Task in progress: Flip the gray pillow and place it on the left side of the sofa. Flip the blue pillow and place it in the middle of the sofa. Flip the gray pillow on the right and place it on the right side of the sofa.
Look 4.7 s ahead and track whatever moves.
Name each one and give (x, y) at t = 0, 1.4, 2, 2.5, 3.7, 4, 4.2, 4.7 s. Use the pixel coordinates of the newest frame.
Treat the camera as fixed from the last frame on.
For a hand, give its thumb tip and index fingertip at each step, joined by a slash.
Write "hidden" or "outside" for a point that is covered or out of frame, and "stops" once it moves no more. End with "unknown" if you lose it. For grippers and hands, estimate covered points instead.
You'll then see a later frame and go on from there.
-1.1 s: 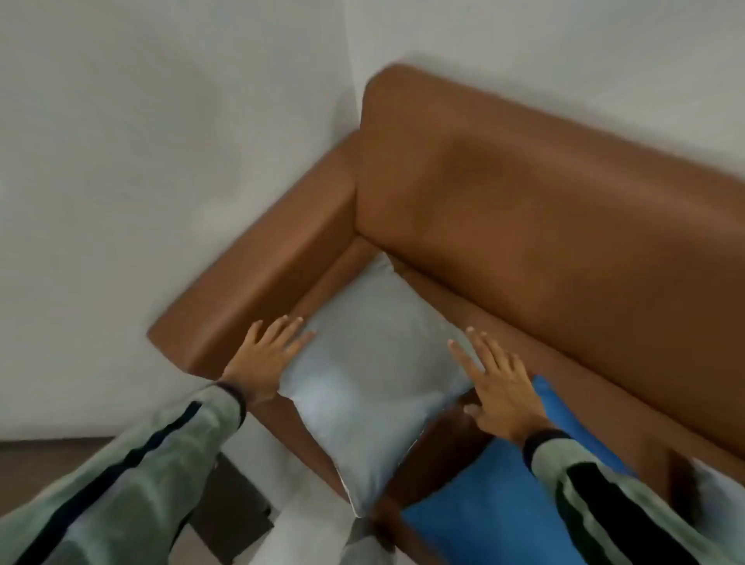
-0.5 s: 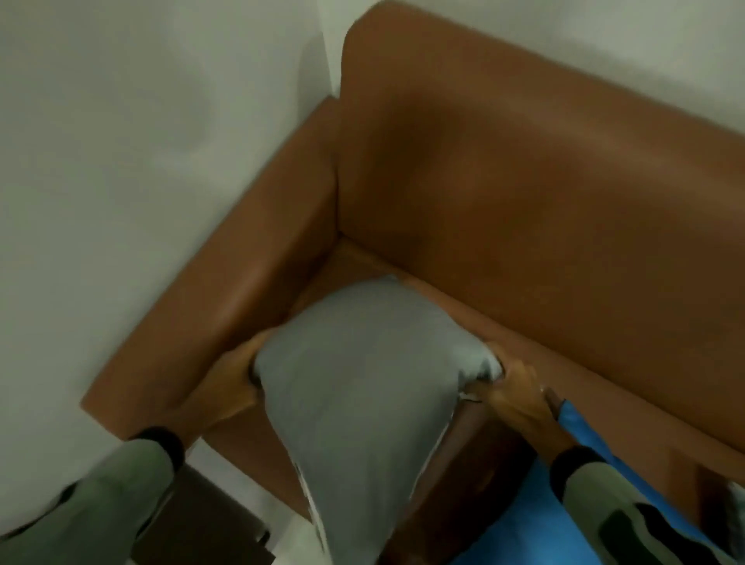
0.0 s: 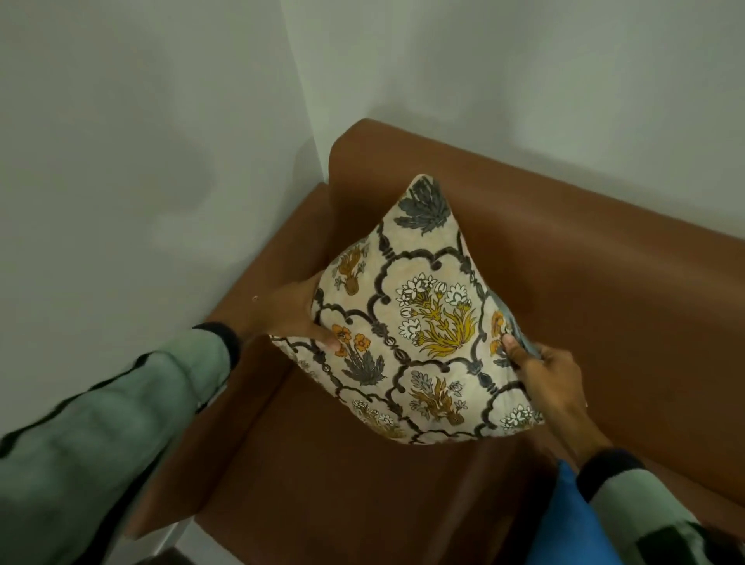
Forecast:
blue patterned pillow: (570, 530) outside outside (706, 480) (687, 475) stops
left hand: (345, 350)/(348, 270) outside outside/(566, 503) (615, 474)/(541, 386) outside outside outside outside
right hand: (503, 337)/(502, 358) outside outside outside outside outside outside outside

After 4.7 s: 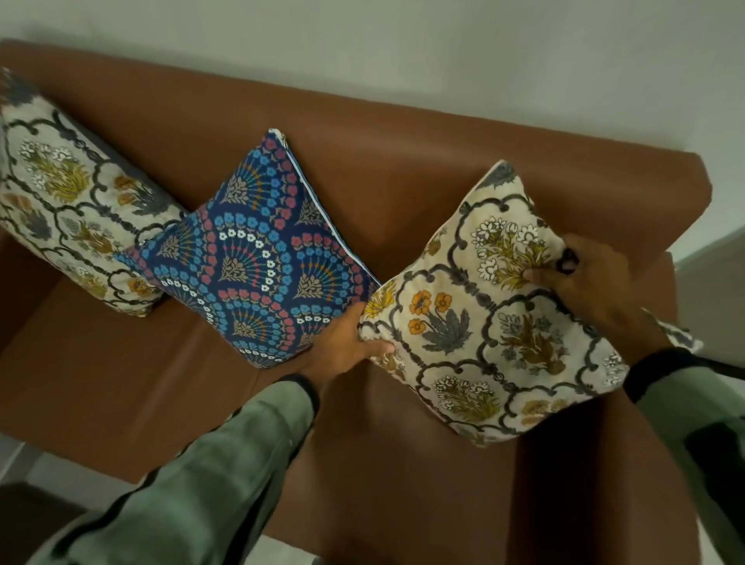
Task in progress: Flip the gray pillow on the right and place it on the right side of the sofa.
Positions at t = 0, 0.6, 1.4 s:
gray and cream floral pillow: (501, 320) (499, 304) (519, 305)
left hand: (398, 346)/(378, 308) (370, 299)/(385, 244) (319, 296)/(343, 257)
right hand: (522, 274)/(543, 262) (507, 273)/(540, 213) (436, 325)/(440, 265)

